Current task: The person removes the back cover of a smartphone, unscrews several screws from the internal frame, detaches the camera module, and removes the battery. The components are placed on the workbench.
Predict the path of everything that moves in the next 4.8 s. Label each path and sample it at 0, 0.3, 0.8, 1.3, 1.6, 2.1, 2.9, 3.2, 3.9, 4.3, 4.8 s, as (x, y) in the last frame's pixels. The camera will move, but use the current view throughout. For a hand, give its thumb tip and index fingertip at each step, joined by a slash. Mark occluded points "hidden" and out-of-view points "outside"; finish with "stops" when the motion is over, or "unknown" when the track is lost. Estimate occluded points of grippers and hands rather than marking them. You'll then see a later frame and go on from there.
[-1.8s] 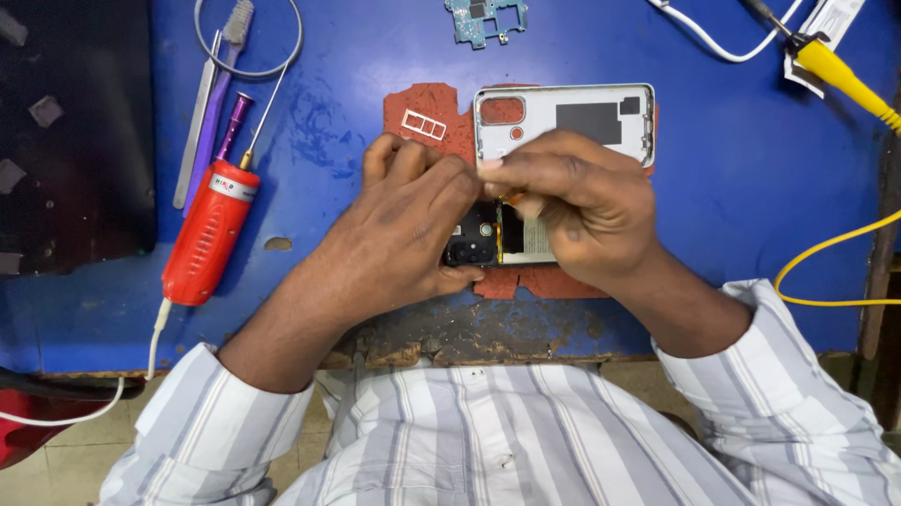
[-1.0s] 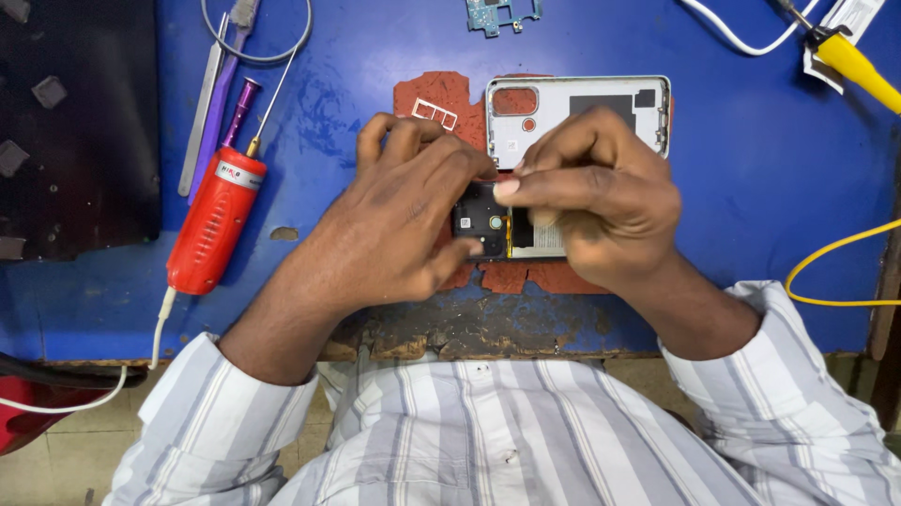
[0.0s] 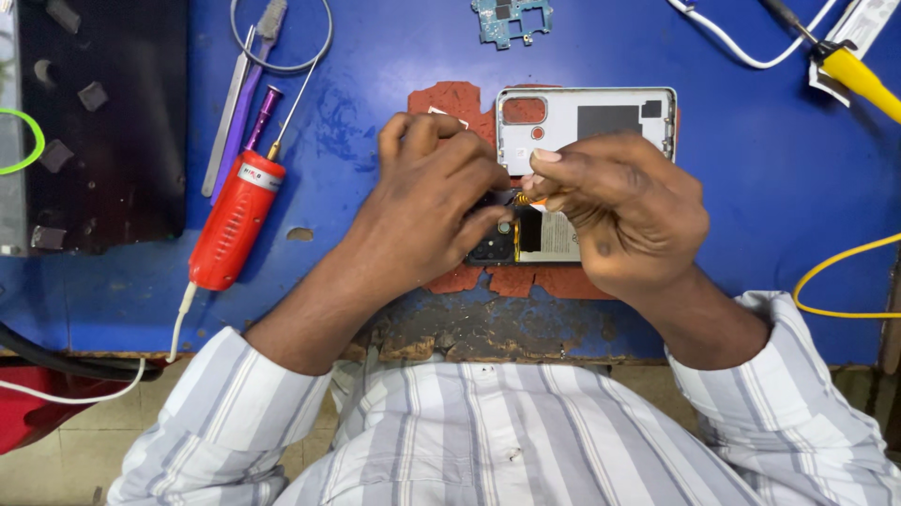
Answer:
gold precision screwdriver: (532, 195) (593, 164) (564, 175) (644, 150) (715, 123) (720, 124) (659, 267) (632, 277) (616, 282) (697, 259) (630, 278)
opened black smartphone with exposed battery: (546, 232) (546, 232) (546, 232) (546, 232) (546, 232) (546, 232) (504, 237) (501, 236) stops
left hand: (503, 216)/(494, 186) (466, 164)/(462, 150) (492, 199)/(498, 180) (513, 195)/(505, 184) (502, 183)/(492, 176) (436, 141)/(439, 130) (491, 285)/(507, 206) (489, 290)/(497, 207) (490, 293)/(497, 206) (463, 294)/(463, 202) (460, 290)/(452, 198)
right hand: (562, 180)/(549, 161) (588, 154)/(604, 125) (562, 166)/(553, 140) (627, 144)/(658, 114) (712, 121)/(777, 81) (720, 121)/(783, 81) (662, 260)/(689, 238) (630, 267)/(649, 249) (612, 280)/(644, 267) (688, 265)/(741, 236) (626, 276)/(659, 250)

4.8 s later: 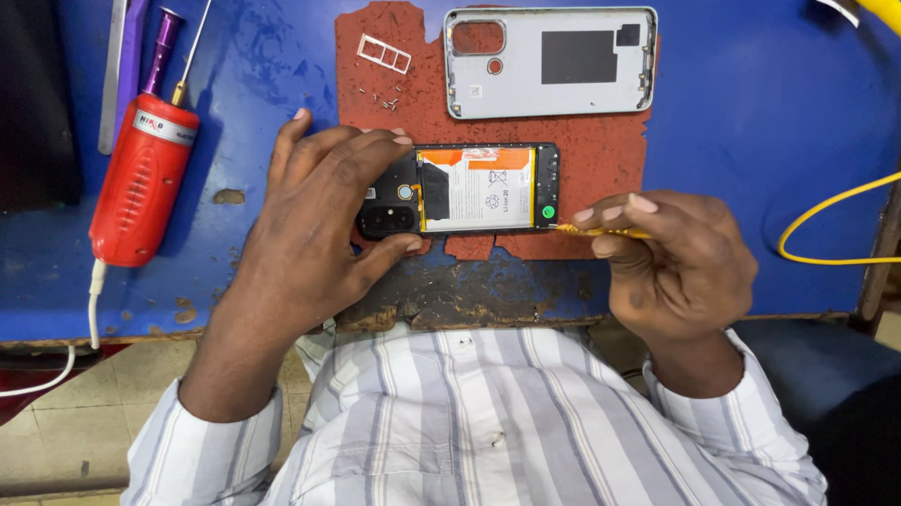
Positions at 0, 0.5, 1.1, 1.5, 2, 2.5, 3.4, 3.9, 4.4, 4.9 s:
gold precision screwdriver: (605, 232) (576, 236) (565, 233) (557, 231) (564, 234) (573, 234) (589, 234) (592, 251) (586, 244) (579, 237)
left hand: (420, 252)/(402, 145) (421, 251)/(402, 143) (425, 252)/(409, 143) (493, 234)/(507, 224) (511, 230)/(522, 220) (516, 235)/(525, 227) (519, 228)/(528, 221) (519, 231)/(527, 226) (508, 230)/(528, 216) (498, 225)/(528, 209)
right hand: (602, 230)/(639, 198) (556, 260)/(590, 224) (567, 236)/(561, 235) (588, 236)/(571, 242) (580, 235)/(578, 241) (581, 238)/(581, 230) (596, 236)/(623, 214) (567, 257)/(567, 270) (587, 257)/(581, 255) (581, 248)/(581, 240)

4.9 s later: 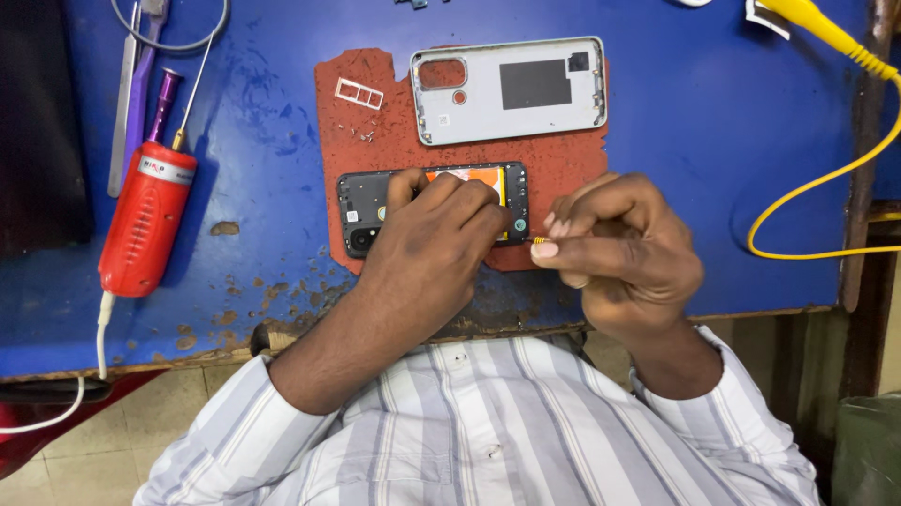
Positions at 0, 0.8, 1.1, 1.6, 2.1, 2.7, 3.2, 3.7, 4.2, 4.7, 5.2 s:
gold precision screwdriver: (543, 242) (549, 241) (564, 243) (575, 206) hidden hidden hidden hidden hidden hidden hidden
left hand: (474, 239)/(500, 222) (499, 240)/(505, 226) (512, 247)/(511, 237) (484, 226)/(491, 215) (479, 229)/(491, 213) stops
right hand: (549, 253)/(542, 243) (559, 237)/(564, 223) (572, 238)/(594, 218) (576, 197)/(581, 168) (543, 214)/(529, 224) (535, 207)/(533, 207) (520, 225)/(533, 218) (551, 207)/(535, 225) (528, 214)/(535, 225) (537, 218)/(531, 225) (531, 210)/(537, 222)

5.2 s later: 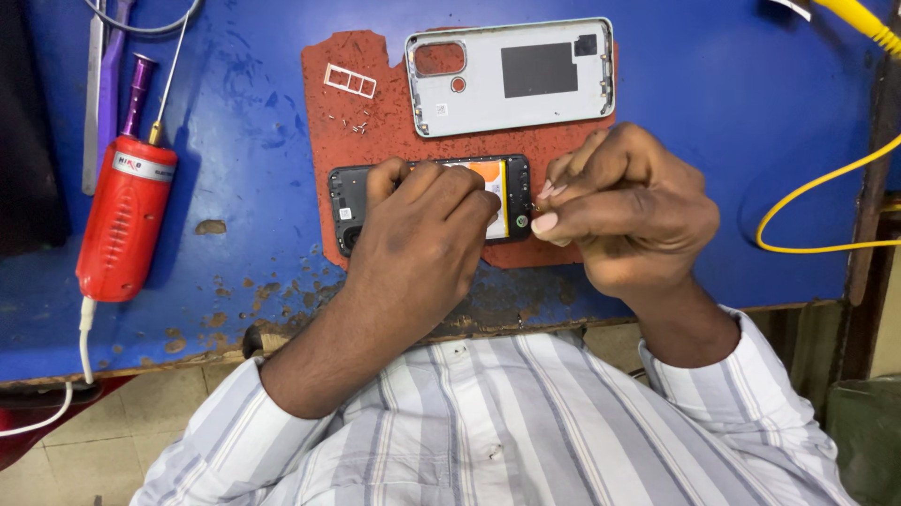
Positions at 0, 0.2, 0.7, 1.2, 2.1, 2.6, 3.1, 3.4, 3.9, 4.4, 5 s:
gold precision screwdriver: hidden hidden hidden (580, 177) (557, 182) (543, 184) (547, 185) (549, 185) (552, 186) (600, 196) (564, 186)
opened black smartphone with exposed battery: (429, 205) (429, 205) (431, 204) (429, 204) (429, 205) (429, 204) (464, 204) (464, 204) (434, 203) stops
left hand: (478, 225)/(491, 213) (479, 225)/(491, 214) (479, 224)/(489, 215) (478, 226)/(482, 226) (474, 228)/(481, 224) (473, 228)/(481, 223) (453, 214)/(464, 192) (486, 164)/(473, 162) (494, 191)/(484, 187) (511, 206)/(505, 196) (399, 137)/(393, 142)
right hand: (537, 206)/(545, 221) (536, 229)/(549, 233) (603, 186)/(611, 180) (592, 167)/(620, 152) (533, 182)/(538, 189) (563, 166)/(551, 178) (558, 176)/(546, 172) (558, 185)/(550, 168) (563, 177)/(562, 157) (588, 192)/(610, 158) (552, 172)/(556, 149)

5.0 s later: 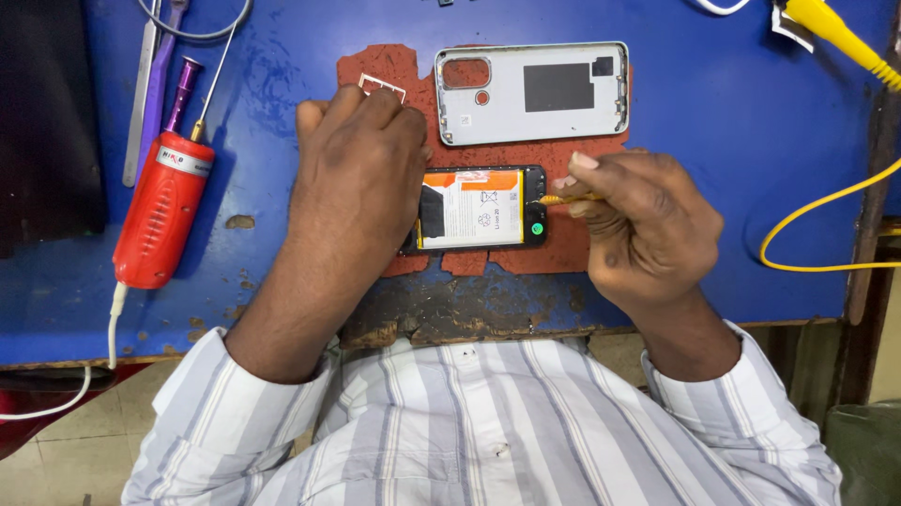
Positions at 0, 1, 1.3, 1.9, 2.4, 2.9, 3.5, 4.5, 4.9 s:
gold precision screwdriver: (580, 197) hidden hidden hidden (550, 195) (585, 193) (596, 168) (580, 163) (573, 161)
opened black smartphone with exposed battery: (455, 209) (454, 209) (451, 208) (451, 209) (449, 208) (487, 213) (487, 213) (466, 210) (467, 210)
left hand: (423, 146)/(417, 150) (495, 213)/(504, 198) (494, 227)/(503, 210) (491, 234)/(503, 209) (490, 226)/(504, 203) (479, 194)/(492, 179) (422, 137)/(426, 131) (473, 198)/(478, 184) (475, 199)/(478, 185)
right hand: (568, 184)/(575, 161) (549, 199)/(543, 209) (553, 198)/(543, 197) (559, 197)/(549, 188) (555, 199)/(552, 179) (583, 194)/(605, 159) (582, 156)/(595, 126) (571, 163)/(559, 150) (575, 159)/(567, 143)

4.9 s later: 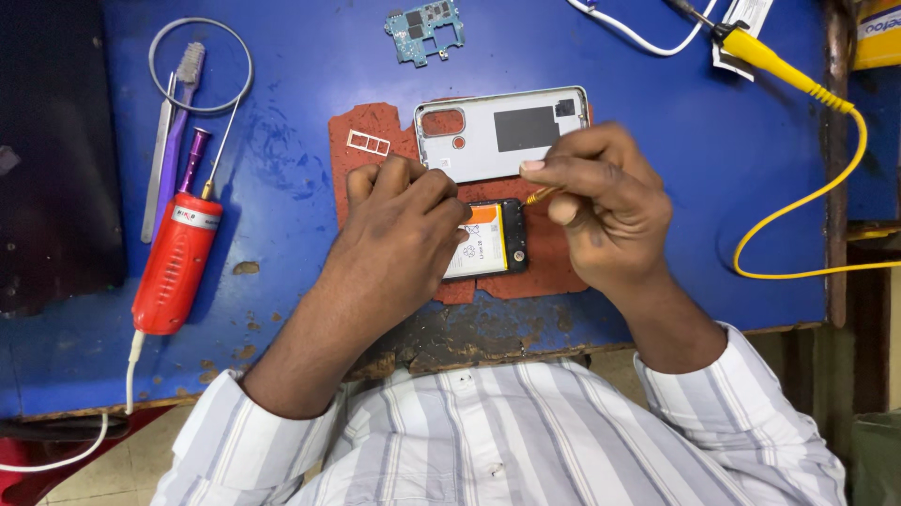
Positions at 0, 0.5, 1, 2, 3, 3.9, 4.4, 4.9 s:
gold precision screwdriver: (542, 193) (540, 194) (535, 197) (547, 185) hidden hidden (519, 193) (530, 195)
left hand: (459, 233)/(461, 220) (460, 232)/(463, 216) (459, 228)/(462, 217) (405, 172)/(401, 170) (488, 263)/(488, 214) (488, 261)/(489, 216) (486, 260)/(489, 217) (483, 230)/(480, 202)
right hand: (545, 191)/(533, 178) (539, 205)/(533, 182) (553, 190)/(535, 169) (533, 182)/(541, 143) (513, 183)/(495, 187) (529, 183)/(516, 175) (531, 181)/(517, 164) (548, 189)/(533, 160)

